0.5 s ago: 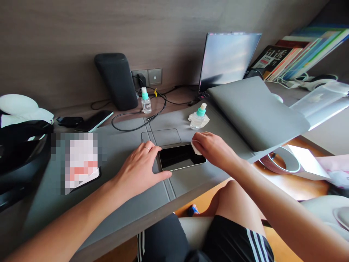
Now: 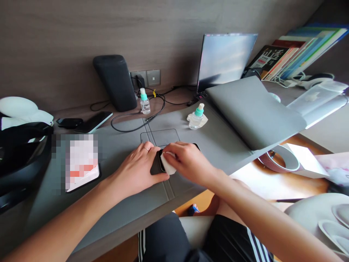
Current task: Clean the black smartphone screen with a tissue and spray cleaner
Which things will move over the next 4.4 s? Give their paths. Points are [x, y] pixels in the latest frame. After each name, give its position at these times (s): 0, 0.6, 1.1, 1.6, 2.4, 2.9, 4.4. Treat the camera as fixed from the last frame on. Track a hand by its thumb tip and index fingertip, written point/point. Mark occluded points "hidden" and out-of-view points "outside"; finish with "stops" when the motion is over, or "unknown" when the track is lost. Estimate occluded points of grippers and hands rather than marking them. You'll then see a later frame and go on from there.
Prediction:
white tissue: [168, 164] [171, 168] [203, 158] [198, 152] [171, 173] [218, 166] [181, 170]
black smartphone: [177, 157] [185, 154] [183, 156] [183, 157] [186, 154] [186, 156] [185, 152]
left hand: [164, 173]/[161, 154] [166, 171]/[163, 148] [168, 169]/[164, 149] [168, 168]/[165, 150] [169, 178]/[165, 149] [170, 170]/[165, 149] [173, 166]/[170, 171]
right hand: [165, 154]/[165, 158] [171, 159]/[171, 165] [202, 152]/[202, 155] [198, 144]/[193, 144] [177, 173]/[176, 179] [218, 158]/[213, 156] [193, 170]/[184, 160]

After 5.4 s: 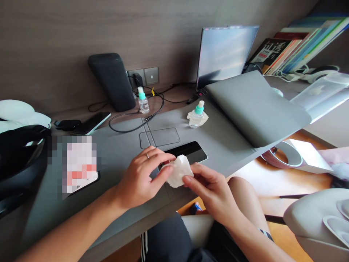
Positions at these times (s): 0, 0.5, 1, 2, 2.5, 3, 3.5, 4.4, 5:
white tissue: [179, 172] [182, 175] [185, 190] [173, 168] [196, 153] [165, 159] [205, 139] [196, 141] [198, 150]
black smartphone: [187, 154] [187, 154] [187, 154] [182, 150] [177, 158] [190, 148] [183, 158] stops
left hand: [170, 166]/[176, 160] [171, 166]/[176, 156] [186, 198]/[188, 177] [170, 176]/[168, 147] [170, 173]/[168, 148] stops
right hand: [183, 178]/[183, 180] [192, 182]/[186, 174] [192, 188]/[198, 191] [178, 161]/[170, 155] [200, 150]/[199, 151] [169, 160]/[167, 161] [210, 137]/[208, 138] [200, 141]/[199, 145] [201, 149]/[199, 152]

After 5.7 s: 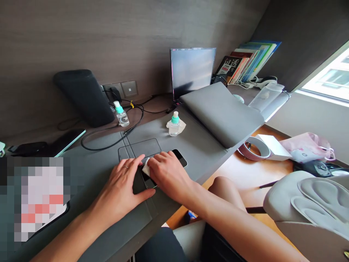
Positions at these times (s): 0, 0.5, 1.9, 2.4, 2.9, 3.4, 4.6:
white tissue: [147, 169] [183, 151] [171, 164] [171, 161] [158, 172] [148, 162] [170, 150]
black smartphone: [170, 160] [164, 167] [154, 172] [154, 173] [148, 177] [147, 176] [157, 170]
left hand: [150, 185]/[145, 156] [149, 184]/[146, 156] [143, 184]/[144, 166] [140, 187]/[139, 172] [143, 188]/[142, 165] [148, 193]/[141, 158] [147, 195]/[141, 168]
right hand: [148, 169]/[152, 170] [185, 149]/[185, 152] [171, 158]/[171, 161] [170, 158]/[172, 164] [158, 165]/[158, 169] [150, 159]/[153, 162] [172, 147]/[174, 151]

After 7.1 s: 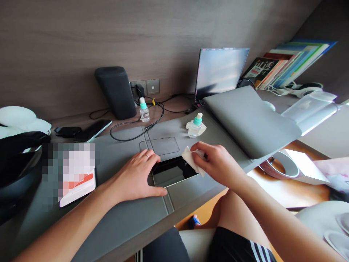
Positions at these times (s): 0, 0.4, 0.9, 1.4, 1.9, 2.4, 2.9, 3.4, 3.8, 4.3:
white tissue: [191, 159] [205, 155] [192, 172] [178, 178] [201, 167] [154, 169] [189, 157] [169, 172] [182, 160] [200, 156]
black smartphone: [174, 171] [176, 171] [173, 173] [169, 173] [175, 171] [187, 164] [175, 170] [163, 176] [172, 172] [176, 170]
left hand: [166, 190]/[162, 166] [165, 190]/[161, 165] [164, 189]/[162, 166] [165, 188]/[161, 168] [165, 187]/[160, 167] [163, 188]/[157, 141] [164, 186]/[162, 162] [165, 191]/[163, 156] [166, 191]/[164, 159] [166, 189]/[164, 164]
right hand: [195, 154]/[192, 154] [207, 150]/[205, 151] [193, 166]/[194, 169] [181, 173]/[180, 173] [204, 162]/[202, 163] [157, 162]/[156, 161] [192, 151]/[192, 153] [173, 164]/[169, 163] [184, 155]/[182, 155] [205, 151]/[202, 153]

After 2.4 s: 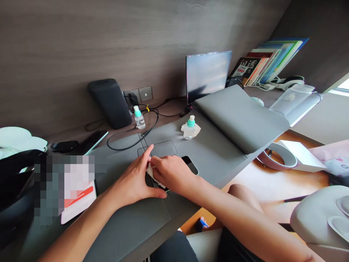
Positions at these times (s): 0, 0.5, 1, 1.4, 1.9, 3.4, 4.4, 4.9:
white tissue: [153, 175] [186, 158] [167, 175] [180, 163] [195, 156] [204, 151] [202, 150] hidden
black smartphone: [184, 165] [173, 173] [162, 180] [170, 175] [174, 173] [174, 173] [173, 171] [168, 165]
left hand: [163, 192]/[152, 146] [164, 190]/[160, 166] [165, 195]/[160, 160] [166, 195]/[162, 163] [166, 193]/[162, 168] [166, 194]/[161, 168] [167, 191]/[161, 164] [164, 188]/[157, 165]
right hand: [155, 167]/[154, 166] [188, 152]/[188, 154] [170, 167]/[167, 167] [180, 157]/[179, 158] [199, 151]/[196, 153] [201, 148]/[199, 138] [197, 138]/[198, 129] unknown

